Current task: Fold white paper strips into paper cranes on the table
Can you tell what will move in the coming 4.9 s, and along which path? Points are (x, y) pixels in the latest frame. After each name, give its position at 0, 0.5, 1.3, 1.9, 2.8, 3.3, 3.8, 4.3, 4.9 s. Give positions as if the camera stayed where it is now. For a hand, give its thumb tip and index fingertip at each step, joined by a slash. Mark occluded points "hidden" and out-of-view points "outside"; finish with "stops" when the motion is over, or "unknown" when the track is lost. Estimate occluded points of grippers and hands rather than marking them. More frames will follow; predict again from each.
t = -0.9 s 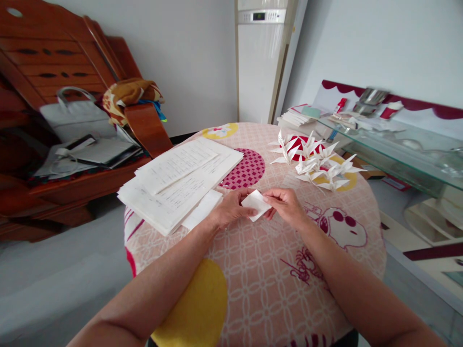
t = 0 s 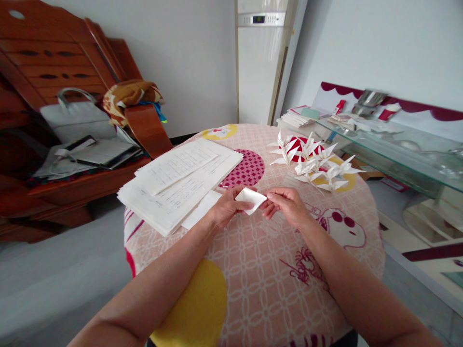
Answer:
folded white origami paper: (252, 200) (250, 198) (247, 196) (248, 194) (251, 198) (255, 194) (259, 194) stops
left hand: (256, 206)/(255, 191) (257, 203)/(254, 194) (254, 192)/(250, 199) (256, 190)/(250, 199) (256, 194)/(252, 204) (257, 198)/(247, 174) (263, 205)/(262, 198) (264, 205)/(260, 198) (261, 204)/(266, 194)
right hand: (265, 195)/(262, 201) (263, 196)/(262, 204) (262, 201)/(260, 204) (261, 201)/(261, 205) (260, 203)/(261, 209) (265, 197)/(264, 203) (262, 198)/(262, 204) stops

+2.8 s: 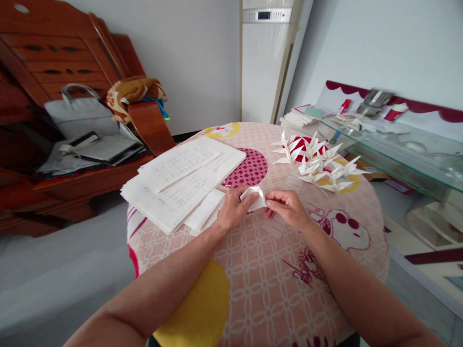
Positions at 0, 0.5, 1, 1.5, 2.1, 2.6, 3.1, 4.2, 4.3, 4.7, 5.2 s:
folded white origami paper: (255, 198) (259, 193) (263, 193) stops
left hand: (259, 193)/(255, 203) (260, 197)/(251, 172) (266, 204)/(266, 197) (268, 205)/(263, 197) (265, 204)/(270, 194) (263, 203)/(269, 193) (263, 203)/(269, 193) (262, 202)/(268, 192) stops

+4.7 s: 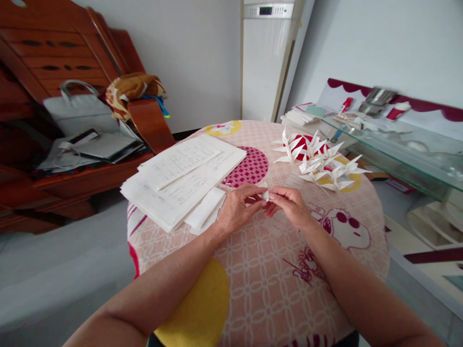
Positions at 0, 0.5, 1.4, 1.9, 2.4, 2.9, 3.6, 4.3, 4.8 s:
left hand: (266, 203)/(268, 191) (265, 201)/(266, 190) (265, 200)/(266, 191) (262, 199)/(265, 190) (260, 199)/(267, 191) (257, 198)/(266, 186) (251, 201)/(258, 190) (254, 208)/(257, 198) (255, 203)/(255, 201)
right hand: (267, 195)/(264, 201) (264, 200)/(263, 203) (265, 198)/(263, 204) (265, 198)/(264, 204) (265, 199)/(263, 202) (260, 203)/(260, 200) (268, 206)/(266, 200) stops

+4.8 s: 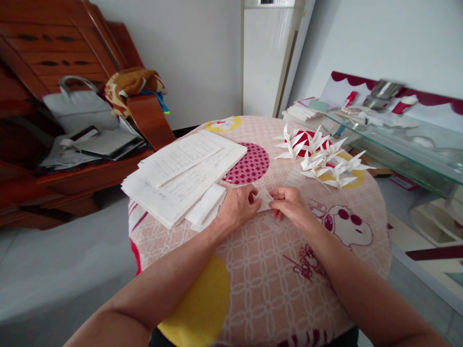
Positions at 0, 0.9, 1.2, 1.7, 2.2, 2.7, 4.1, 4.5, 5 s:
left hand: (256, 200)/(256, 198) (249, 194)/(248, 199) (248, 193)/(247, 198) (255, 190)/(253, 199) (256, 188)/(255, 195) (252, 190)/(257, 190) (256, 194)/(262, 194) (256, 200)/(262, 197) (255, 200)/(261, 199)
right hand: (270, 206)/(266, 199) (268, 206)/(259, 214) (269, 205)/(258, 210) (262, 207)/(261, 215) (256, 206)/(258, 214) (266, 204)/(266, 208) (265, 206)/(260, 204) (268, 206)/(263, 210) (273, 205)/(268, 209)

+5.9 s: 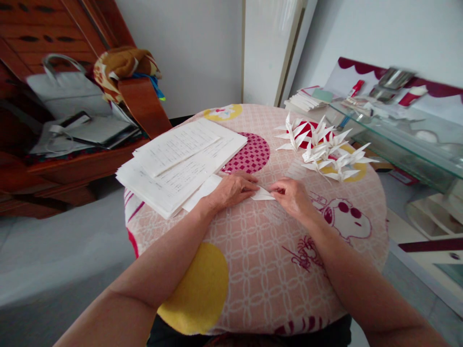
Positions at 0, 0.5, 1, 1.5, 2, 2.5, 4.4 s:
folded white origami paper: (262, 194) (255, 194) (249, 190) (246, 189) (248, 187) (249, 187) (259, 193)
left hand: (254, 193)/(261, 191) (251, 191)/(256, 188) (242, 184)/(246, 183) (235, 185)/(242, 184) (236, 180)/(242, 180) (239, 184)/(243, 180) (243, 188)/(256, 187)
right hand: (273, 193)/(267, 195) (263, 197)/(255, 200) (258, 199)/(250, 200) (258, 200)/(245, 196) (256, 201)/(242, 193) (256, 200)/(243, 192) (285, 199)/(278, 207)

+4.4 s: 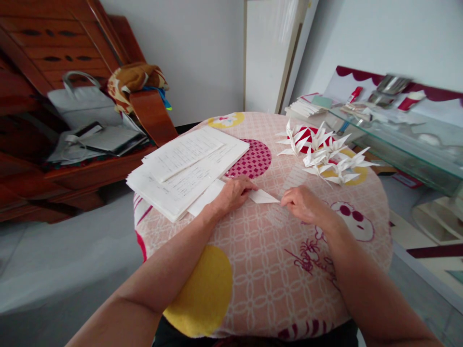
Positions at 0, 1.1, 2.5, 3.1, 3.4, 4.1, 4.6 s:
folded white origami paper: (262, 197) (260, 181) (264, 191) (263, 197) (262, 187) (265, 201) (268, 201)
left hand: (246, 192)/(258, 191) (267, 186)/(267, 187) (255, 186)/(248, 191) (266, 198)/(259, 200) (266, 192)/(264, 190) (260, 193)/(258, 189) (255, 198)/(262, 199)
right hand: (287, 203)/(280, 210) (264, 195)/(265, 200) (274, 194)/(278, 198) (273, 186)/(273, 190) (264, 193)/(268, 198) (270, 198)/(269, 198) (275, 197)/(272, 198)

